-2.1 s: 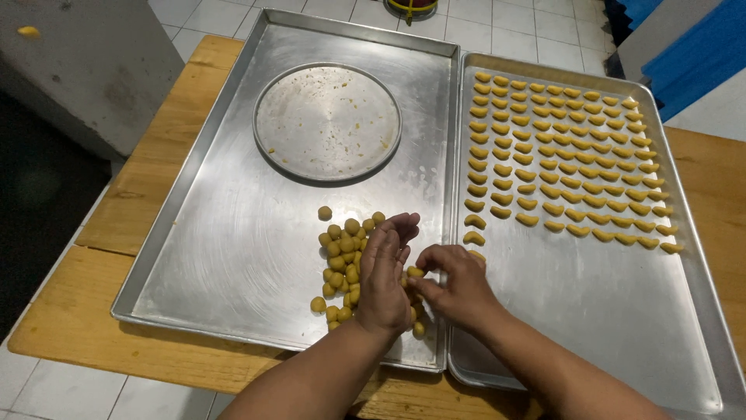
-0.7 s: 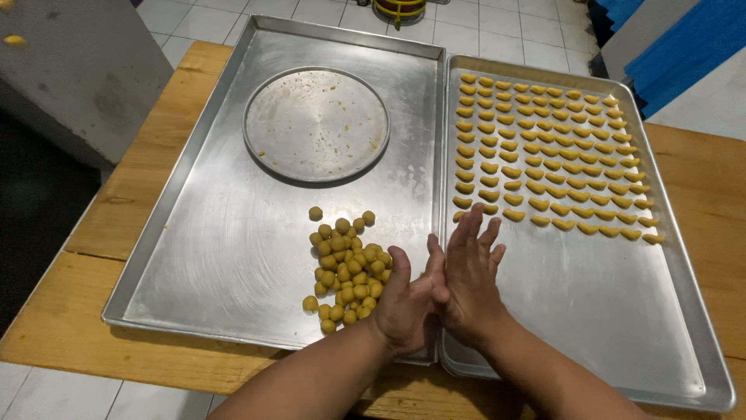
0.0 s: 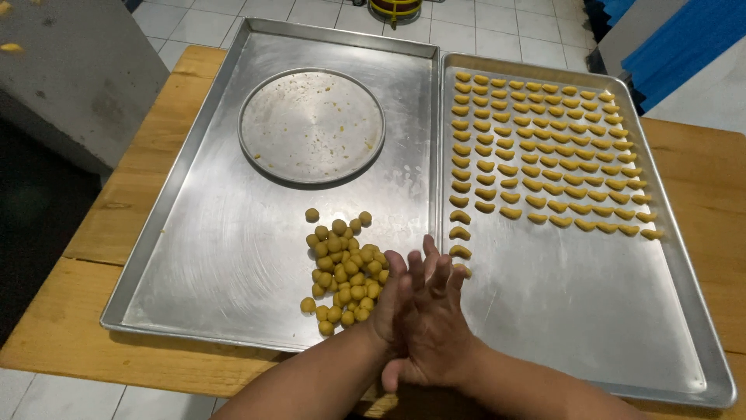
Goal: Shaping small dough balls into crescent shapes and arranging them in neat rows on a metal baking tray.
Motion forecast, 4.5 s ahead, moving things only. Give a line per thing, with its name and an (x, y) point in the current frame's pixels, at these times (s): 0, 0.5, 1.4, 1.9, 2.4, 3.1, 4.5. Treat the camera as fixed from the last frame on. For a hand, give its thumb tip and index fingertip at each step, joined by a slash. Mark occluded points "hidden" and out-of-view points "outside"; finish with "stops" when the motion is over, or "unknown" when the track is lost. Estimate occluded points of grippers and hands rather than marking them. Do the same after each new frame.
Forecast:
yellow dough piece: hidden hidden hidden hidden (547, 362) hidden (516, 333)
left hand: (381, 255)/(434, 241) (375, 253)/(433, 237) (412, 281)/(472, 258) (526, 320)/(550, 261) (505, 314)/(562, 268) (481, 298)/(504, 257) (490, 286)/(495, 248)
right hand: (389, 392)/(404, 278) (395, 405)/(410, 298) (405, 413)/(446, 296) outside/(546, 334) (491, 387)/(550, 286) (483, 395)/(495, 304) (496, 343)/(496, 320)

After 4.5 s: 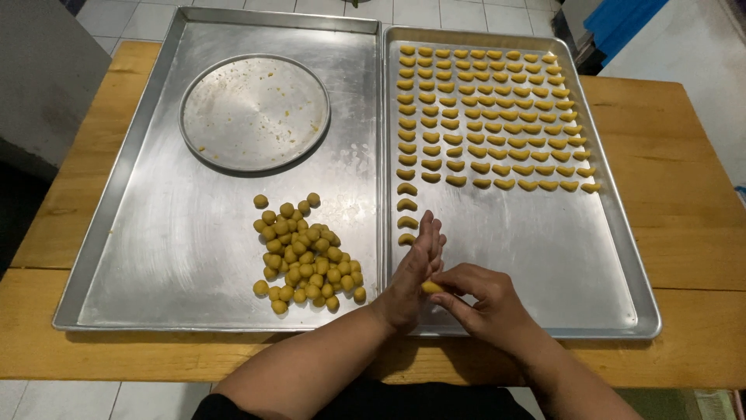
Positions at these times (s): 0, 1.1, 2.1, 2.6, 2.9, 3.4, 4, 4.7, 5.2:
yellow dough piece: (432, 287) (435, 190) stops
yellow dough piece: hidden hidden hidden (367, 268) (376, 255) (382, 248) (363, 251) hidden hidden
left hand: (414, 248)/(430, 213) (404, 232)/(393, 212) (319, 181)/(333, 170) (331, 181)/(343, 176) (341, 183)/(354, 178) (272, 174)/(289, 163) (322, 196)/(375, 188) (396, 222)/(440, 206) (399, 222)/(433, 219)
right hand: (432, 301)/(430, 279) (432, 194)/(435, 185) (362, 278)/(368, 271) (364, 279)/(368, 267) (373, 266)/(371, 250) (381, 255)/(372, 241) (365, 261)/(363, 239) (423, 287)/(441, 190) (378, 358)/(382, 259)

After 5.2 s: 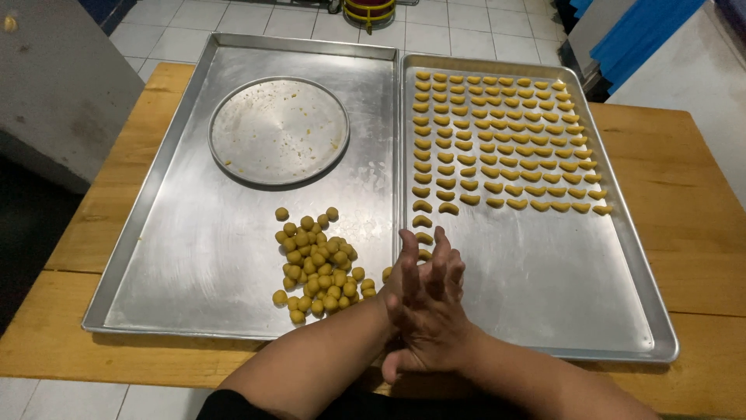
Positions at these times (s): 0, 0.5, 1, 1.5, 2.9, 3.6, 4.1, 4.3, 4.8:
yellow dough piece: hidden hidden hidden (443, 275) (434, 277) (461, 249) (451, 219) (448, 219) (445, 224)
left hand: (414, 239)/(447, 236) (397, 233)/(455, 220) (397, 240)/(471, 218) (396, 247)/(439, 221) (396, 236)/(443, 224) (413, 243)/(407, 209) (410, 227)/(422, 220) (411, 227)/(422, 222) (359, 211)/(371, 196)
right hand: (394, 371)/(401, 272) (405, 339)/(425, 251) (428, 280)/(473, 210) (452, 263)/(491, 197) (435, 293)/(437, 274) (459, 256)/(463, 251) (452, 224)/(457, 218) (449, 224)/(454, 217) (457, 228)/(459, 219)

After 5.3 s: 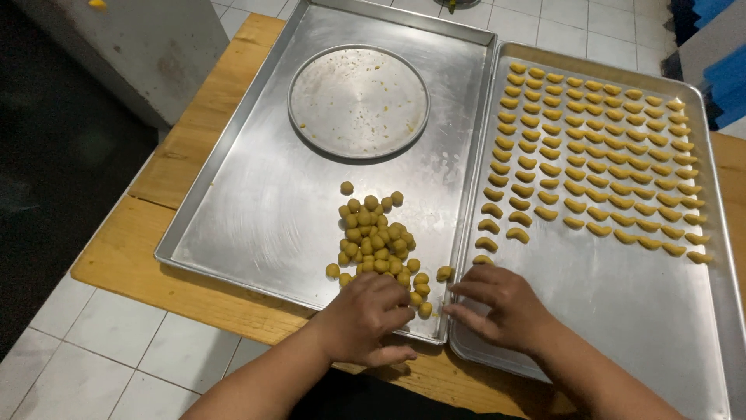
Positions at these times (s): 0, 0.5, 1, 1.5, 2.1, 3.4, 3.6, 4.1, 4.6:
yellow dough piece: (445, 274) (445, 274) (449, 244) (458, 216) hidden hidden hidden hidden hidden
large square-cornered metal tray: (340, 165) (346, 148) (347, 137) stops
left hand: (416, 350)/(407, 316) (406, 301)/(401, 306) (472, 202)/(480, 176) (419, 165)/(463, 184) (415, 187)/(471, 190) (437, 208)/(515, 198) (441, 217)/(500, 208) (446, 214)/(502, 197) (434, 213)/(487, 210)
right hand: (446, 311)/(446, 292) (425, 315)/(440, 318) (450, 248)/(452, 236) (455, 229)/(462, 216) (433, 296)/(441, 212) (461, 287)/(508, 200) (453, 298)/(512, 206) (444, 303)/(491, 213) (437, 315)/(468, 223)

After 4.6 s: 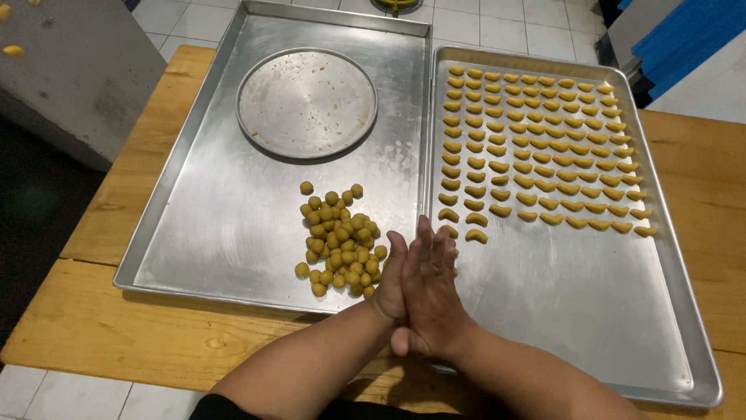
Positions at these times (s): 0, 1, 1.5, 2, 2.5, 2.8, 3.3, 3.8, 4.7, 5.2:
yellow dough piece: hidden hidden hidden (437, 263) (439, 249) (444, 252) (446, 244) (476, 239) (478, 253) hidden
left hand: (388, 233)/(441, 221) (389, 236)/(448, 224) (390, 226)/(445, 226) (376, 224)/(455, 229) (385, 221)/(444, 219) (442, 236)/(459, 230) (441, 249)/(450, 238) (442, 243)/(426, 224) (436, 238)/(426, 216) (357, 188)/(360, 172)
right hand: (401, 341)/(420, 241) (402, 342)/(424, 234) (397, 336)/(423, 237) (458, 244)/(483, 194) (435, 261)/(439, 240) (442, 258)/(440, 243) (449, 251)/(445, 235) (480, 242)/(479, 228) (487, 260)/(489, 244) (438, 269)/(441, 256)

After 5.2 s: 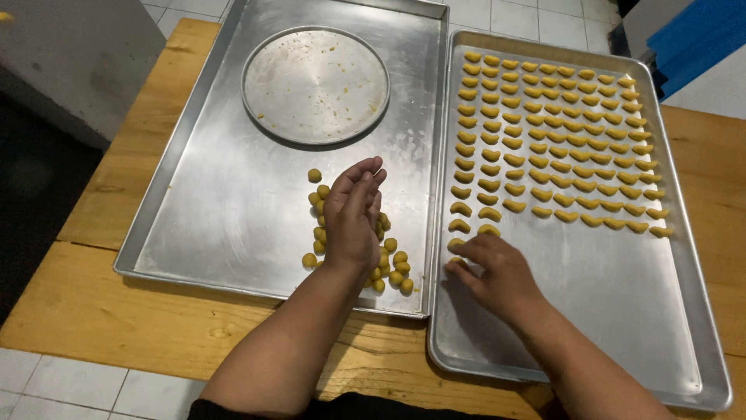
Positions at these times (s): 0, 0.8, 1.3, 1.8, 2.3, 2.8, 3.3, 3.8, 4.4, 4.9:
yellow dough piece: hidden (420, 262) (429, 262) hidden hidden hidden hidden (442, 296) (456, 280) hidden
left hand: (370, 179)/(373, 161) (408, 194)/(420, 184) (396, 200)/(465, 209) (398, 222)/(467, 207) (406, 225)/(472, 225) (398, 224)/(458, 225) (393, 218)/(465, 224) (391, 219)/(475, 220) (403, 226)/(470, 225) (404, 226)/(474, 231)
right hand: (449, 264)/(453, 251) (422, 260)/(427, 258) (459, 247)/(454, 203) (447, 255)/(455, 193) (434, 291)/(451, 205) (411, 342)/(429, 241) (418, 340)/(441, 235) (431, 327)/(458, 226) (463, 274)/(494, 197) (463, 269)/(491, 199)

